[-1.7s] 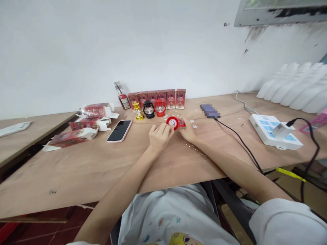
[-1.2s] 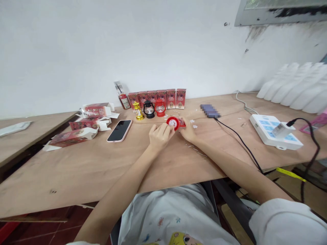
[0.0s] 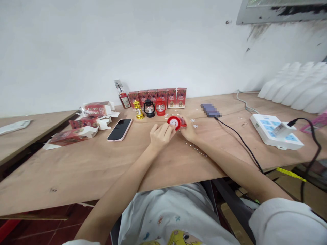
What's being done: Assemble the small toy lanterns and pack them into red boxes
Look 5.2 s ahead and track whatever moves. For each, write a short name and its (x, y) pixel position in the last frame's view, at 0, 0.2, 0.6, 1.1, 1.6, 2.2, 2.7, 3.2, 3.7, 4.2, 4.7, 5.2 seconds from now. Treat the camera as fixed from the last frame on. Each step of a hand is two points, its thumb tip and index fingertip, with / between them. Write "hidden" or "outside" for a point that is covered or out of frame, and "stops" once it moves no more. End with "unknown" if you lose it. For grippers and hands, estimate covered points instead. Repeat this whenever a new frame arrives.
red toy lantern: (176, 123) (176, 123) (176, 123) (178, 124) (178, 124) (178, 123) (177, 123) (176, 122) (176, 122) (177, 121) (178, 116) (184, 115)
left hand: (175, 127)/(173, 130) (174, 127)/(173, 130) (174, 128)/(174, 129) (176, 130)/(177, 130) (176, 129)/(175, 132) (176, 126)/(173, 123) (178, 124)/(173, 120) (179, 129)/(170, 123) (178, 128)/(170, 124) (177, 127)/(168, 123) (174, 123)/(170, 125) (185, 143)/(183, 143)
right hand: (179, 126)/(175, 121) (178, 126)/(176, 120) (179, 126)/(176, 120) (178, 124)/(178, 118) (178, 124)/(178, 118) (179, 124)/(178, 118) (179, 124)/(178, 119) (180, 125)/(178, 119) (181, 123)/(178, 119) (177, 124)/(178, 118) (183, 112)/(185, 112) (189, 109)/(190, 109)

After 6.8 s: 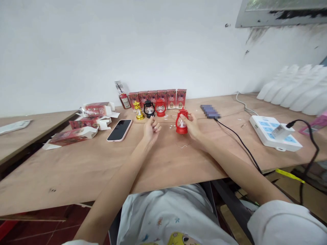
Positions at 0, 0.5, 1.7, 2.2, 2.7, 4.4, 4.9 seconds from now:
red toy lantern: (182, 122) (168, 133) (167, 135) (167, 135) (167, 136) (166, 131) (168, 130)
red cardboard lantern box: (72, 137) (72, 137) (72, 137) (72, 137) (72, 137) (72, 137) (79, 136)
left hand: (153, 113)/(154, 121) (155, 114)/(153, 122) (154, 113)/(154, 122) (155, 114)/(152, 124) (160, 116)/(156, 121) (175, 157)/(178, 146) (90, 130)/(82, 126)
right hand: (181, 115)/(185, 115) (164, 131)/(166, 126) (163, 132)/(165, 128) (162, 133)/(165, 128) (162, 136)/(164, 129) (163, 135)/(167, 125) (164, 143)/(172, 116)

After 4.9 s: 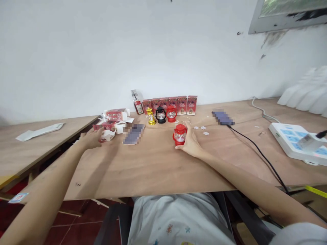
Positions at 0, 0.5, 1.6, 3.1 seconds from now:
red cardboard lantern box: (101, 137) (100, 131) (152, 146) (153, 147)
left hand: (110, 132)/(104, 129) (107, 134)/(100, 126) (165, 152)/(169, 140) (165, 154)/(164, 144)
right hand: (175, 147)/(183, 121) (181, 143)/(180, 135) (171, 146)/(171, 138) (173, 148)/(172, 145)

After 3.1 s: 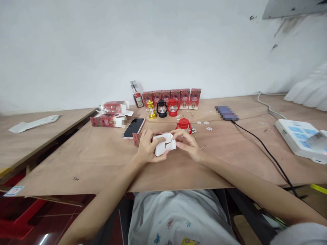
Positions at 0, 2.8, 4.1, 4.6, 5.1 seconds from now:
red toy lantern: (184, 127) (163, 110) (174, 108) (179, 112) (182, 113)
red cardboard lantern box: (155, 142) (195, 120) (177, 132) (178, 134) (180, 133)
left hand: (167, 150)/(166, 140) (168, 107)/(160, 103) (181, 107)/(178, 97) (184, 108)/(182, 99) (183, 119)/(183, 109)
right hand: (177, 144)/(174, 140) (192, 123)/(194, 111) (178, 136)/(172, 131) (178, 135)/(174, 130) (181, 131)/(179, 124)

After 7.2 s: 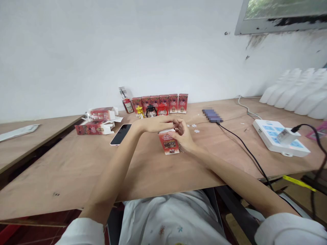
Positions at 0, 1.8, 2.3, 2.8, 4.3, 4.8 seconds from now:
gold toy lantern: (139, 112) hidden (140, 113) (182, 121) (173, 130) (173, 131)
red cardboard lantern box: (169, 142) (190, 103) stops
right hand: (167, 132)/(173, 123) (185, 108)/(196, 103) (188, 112)/(197, 104) (184, 125)/(178, 115) (172, 135)/(171, 128) (171, 135)/(172, 129)

